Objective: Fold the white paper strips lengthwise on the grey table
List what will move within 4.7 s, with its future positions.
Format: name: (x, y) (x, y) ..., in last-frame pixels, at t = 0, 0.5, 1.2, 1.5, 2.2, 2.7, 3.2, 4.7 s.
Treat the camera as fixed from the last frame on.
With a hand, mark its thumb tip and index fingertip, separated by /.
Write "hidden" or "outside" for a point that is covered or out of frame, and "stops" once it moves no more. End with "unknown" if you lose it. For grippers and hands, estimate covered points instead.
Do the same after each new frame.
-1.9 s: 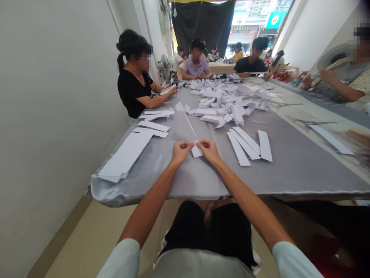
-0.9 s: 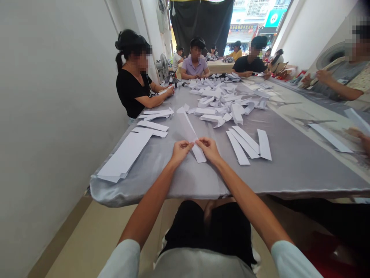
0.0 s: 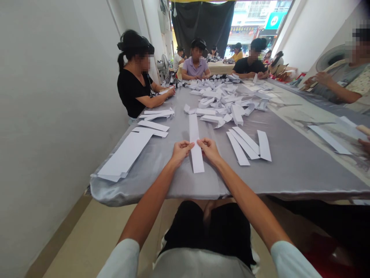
white paper strip: (195, 141) (195, 144) (195, 152) (193, 156) (194, 161) (191, 164) (188, 167) (190, 164)

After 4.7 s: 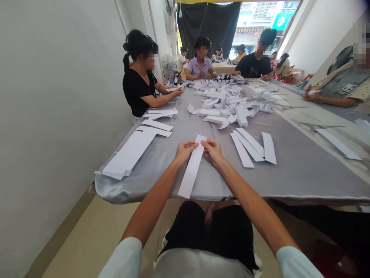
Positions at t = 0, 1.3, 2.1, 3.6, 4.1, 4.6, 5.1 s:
white paper strip: (194, 164) (192, 160) (189, 154) (203, 159) (205, 161) (200, 160) (201, 161)
left hand: (200, 144)/(198, 144) (194, 139)/(190, 141) (181, 135)/(179, 139) (199, 140)/(198, 141) (191, 140)/(196, 141) (192, 142)/(193, 138) (194, 140)/(192, 139)
right hand: (201, 141)/(205, 146) (196, 145)/(200, 154) (192, 151)/(197, 157) (199, 141)/(196, 146) (199, 142)/(196, 144) (198, 145)/(197, 144) (196, 147)/(198, 144)

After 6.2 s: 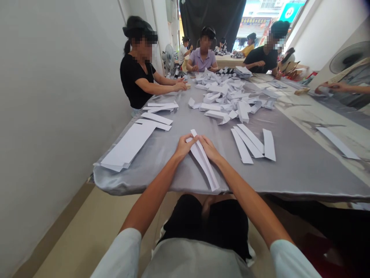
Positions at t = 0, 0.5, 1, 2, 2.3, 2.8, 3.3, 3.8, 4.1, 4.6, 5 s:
white paper strip: (202, 159) (200, 158) (200, 157) (200, 157) (199, 163) (198, 168) (194, 166) (196, 164) (196, 163) (200, 160) (198, 158)
left hand: (199, 136)/(196, 139) (199, 137)/(191, 131) unknown
right hand: (199, 136)/(194, 140) (196, 140)/(193, 138) (196, 141)/(193, 137) (196, 144)/(193, 137) (200, 136)/(198, 141) (201, 138)/(204, 146) stops

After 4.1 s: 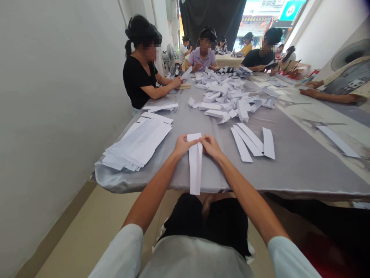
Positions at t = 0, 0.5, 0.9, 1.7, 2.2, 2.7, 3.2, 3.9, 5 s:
white paper strip: (195, 161) (199, 158) (198, 156) (195, 151) (195, 149) (195, 147) (194, 145) (194, 141) (192, 137)

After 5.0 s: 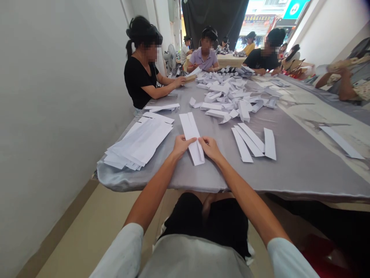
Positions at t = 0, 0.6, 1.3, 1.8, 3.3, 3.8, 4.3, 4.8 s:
white paper strip: (192, 137) (191, 135) (188, 131) (185, 129) (181, 130) (181, 130) (188, 124) (211, 117)
right hand: (199, 138)/(203, 146) (198, 139)/(203, 147) (198, 138)/(203, 147) (196, 140)/(200, 148) (195, 141)/(196, 150) (195, 142)/(196, 148) (198, 138)/(198, 144) (200, 135)/(201, 137)

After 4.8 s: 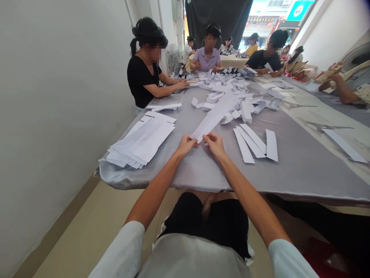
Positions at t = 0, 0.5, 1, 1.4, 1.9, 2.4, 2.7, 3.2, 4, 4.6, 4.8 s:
white paper strip: (214, 117) (221, 123) (222, 126) (221, 126) (218, 126) (218, 128) (217, 129) (220, 127) (217, 126) (213, 128) (211, 127)
right hand: (202, 135)/(203, 137) (203, 135)/(204, 137) (206, 132)/(208, 136) (206, 133)/(208, 137) (202, 136)/(203, 137) (201, 137)/(202, 140) (200, 137)/(202, 142) (203, 134)/(204, 139) (206, 131)/(207, 136) (206, 130)/(205, 137) (210, 128)/(209, 136)

